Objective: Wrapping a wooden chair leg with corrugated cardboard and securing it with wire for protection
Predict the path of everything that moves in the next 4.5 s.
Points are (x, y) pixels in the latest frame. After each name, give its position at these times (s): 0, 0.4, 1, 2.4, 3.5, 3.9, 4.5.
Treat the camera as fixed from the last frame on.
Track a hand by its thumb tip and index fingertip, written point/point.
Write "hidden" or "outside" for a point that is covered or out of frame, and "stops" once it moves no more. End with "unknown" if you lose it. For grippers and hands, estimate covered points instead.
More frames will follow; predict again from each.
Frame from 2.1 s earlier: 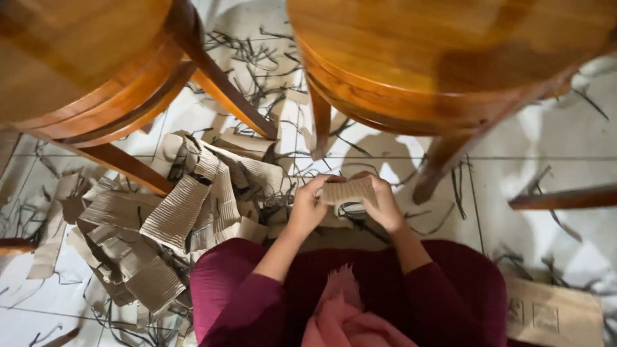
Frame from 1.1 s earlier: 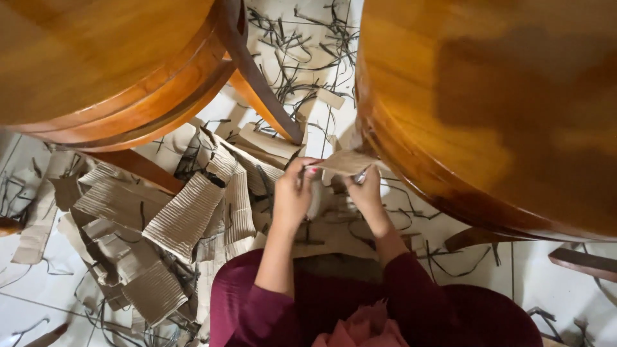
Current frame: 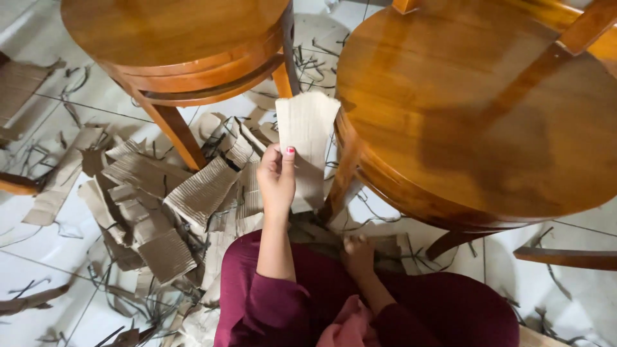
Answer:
corrugated cardboard sheet: (307, 145) (285, 185) (282, 216) (253, 209) (292, 210) (305, 206) (347, 199)
left hand: (287, 147)/(292, 149) (268, 188)/(272, 185) (263, 225)/(267, 220) (228, 204)/(227, 200) (280, 212)/(279, 206) (284, 199)/(285, 202) (330, 211)/(316, 187)
right hand: (340, 251)/(345, 241) (277, 238)/(275, 234) (328, 270)/(338, 271) (324, 228)/(329, 226) (337, 261)/(338, 253) (324, 280)/(325, 281) (358, 212)/(357, 211)

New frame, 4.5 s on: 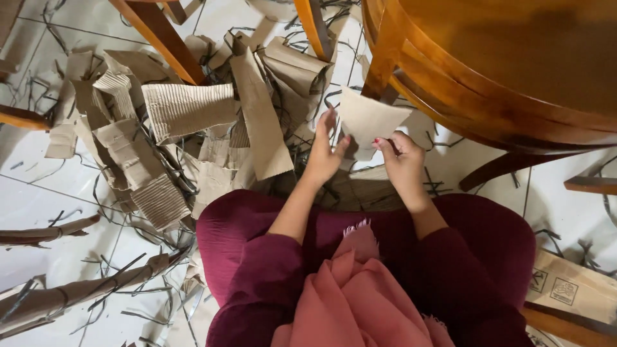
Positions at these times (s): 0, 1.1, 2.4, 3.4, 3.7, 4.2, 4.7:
corrugated cardboard sheet: (368, 123) (374, 111) (369, 101) (373, 97) (374, 99) (373, 113) (377, 116)
black tie strip: (393, 147) (392, 141) (346, 161) (418, 143) (399, 130) (398, 132) (395, 135)
left hand: (348, 138)/(331, 110) (344, 147)/(351, 118) (329, 150)/(340, 148) (386, 115)/(361, 84) (392, 114)/(365, 87) (356, 96)/(366, 63) (370, 95)/(352, 73)
right hand: (381, 139)/(380, 139) (379, 129)/(379, 130) (350, 158)/(346, 139) (424, 156)/(427, 159) (421, 127)/(415, 124) (409, 111)/(400, 119) (382, 132)/(399, 132)

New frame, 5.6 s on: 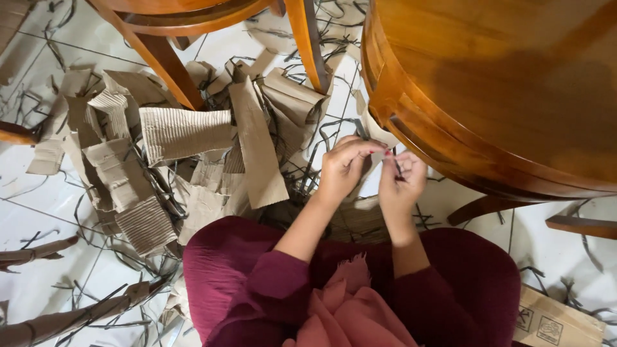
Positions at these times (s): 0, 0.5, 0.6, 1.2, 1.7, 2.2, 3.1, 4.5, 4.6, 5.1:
black tie strip: (393, 162) (381, 155) (383, 141) (374, 148) (370, 146) (364, 147) (367, 141) (362, 142) (364, 140) (367, 139)
left hand: (373, 147)/(383, 149) (380, 159)/(389, 144) (377, 157)/(385, 151) (372, 152)/(371, 135) (366, 137)/(344, 104) (355, 141)/(366, 155) (340, 111)/(347, 117) (366, 145)/(367, 146) (366, 144)/(366, 147) (363, 153)/(352, 116)
right hand: (391, 154)/(397, 158) (365, 173)/(362, 169) (357, 174)/(356, 167) (378, 154)/(371, 155) (383, 154)/(367, 152) (379, 153)/(371, 152) (379, 162)/(379, 168) (364, 148)/(359, 148) (364, 149)/(363, 144) (366, 141)/(370, 142)

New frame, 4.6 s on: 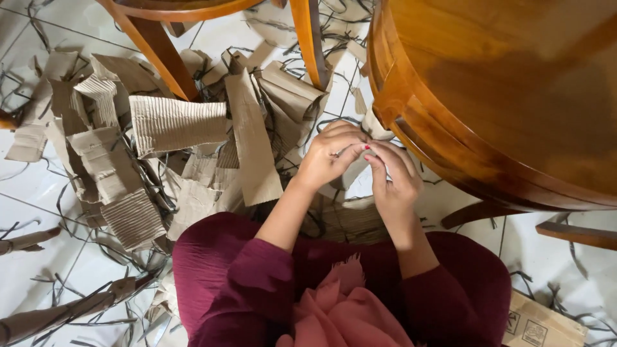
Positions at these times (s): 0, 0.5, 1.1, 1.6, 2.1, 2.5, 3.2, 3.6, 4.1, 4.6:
black tie strip: hidden hidden hidden hidden hidden hidden hidden hidden (305, 193) (339, 198)
left hand: (370, 145)/(370, 148) (367, 154)/(358, 116) (361, 153)/(345, 142) (365, 146)/(341, 141) (363, 151)/(339, 121) (363, 151)/(341, 135) (356, 139)/(340, 128) (313, 248)/(308, 241) (329, 243)/(320, 243) (319, 230)/(309, 228)
right hand: (369, 150)/(369, 145) (370, 142)/(375, 143) (371, 147)/(366, 147) (370, 148)/(364, 148) (370, 148)/(364, 146) (371, 147)/(368, 146) (379, 162)/(381, 160) (336, 217)/(336, 211) (302, 194)/(305, 179) (343, 213)/(343, 213)

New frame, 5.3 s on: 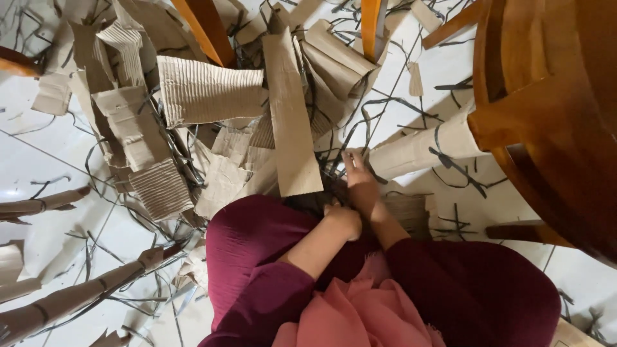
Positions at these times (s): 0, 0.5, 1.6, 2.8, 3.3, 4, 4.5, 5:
black tie strip: (366, 166) (367, 187) (467, 195) (407, 142) (414, 184) (409, 186) (402, 166) (400, 174)
left hand: (351, 227)/(350, 219) (366, 216)/(356, 192) (378, 189)/(372, 177) (373, 121)/(373, 136) (410, 196)/(407, 198) (401, 188)/(414, 180) (407, 167)/(408, 147) (402, 182)/(400, 180)
right hand: (343, 178)/(342, 153) (374, 196)/(373, 193) (496, 212)/(492, 206) (438, 172)/(431, 171) (414, 195)/(414, 194) (413, 201)/(415, 192) (415, 190)/(407, 184) (415, 190)/(408, 189)

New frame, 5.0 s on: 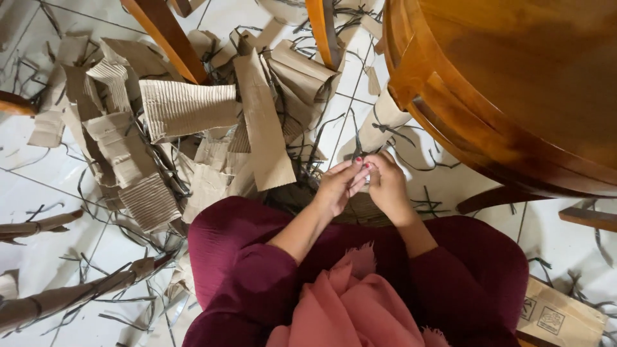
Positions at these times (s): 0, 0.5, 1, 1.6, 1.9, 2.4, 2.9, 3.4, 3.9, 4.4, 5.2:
left hand: (360, 159)/(362, 161) (331, 146)/(333, 137) (343, 138)/(343, 129) (339, 113)/(341, 108) (327, 122)/(335, 117) (362, 145)/(367, 153) (367, 151)/(366, 153) (358, 143)/(357, 149) (356, 156)/(357, 133) (355, 157)/(343, 130) (352, 154)/(339, 140)
right hand: (371, 164)/(365, 163) (364, 166)/(367, 166) (363, 168)/(362, 171) (385, 170)/(380, 171) (382, 164)/(378, 168) (378, 171)/(377, 174) (369, 155)/(366, 154) (368, 154)/(369, 150) (368, 155)/(364, 151) (365, 151)/(360, 149) (374, 155)/(373, 153)

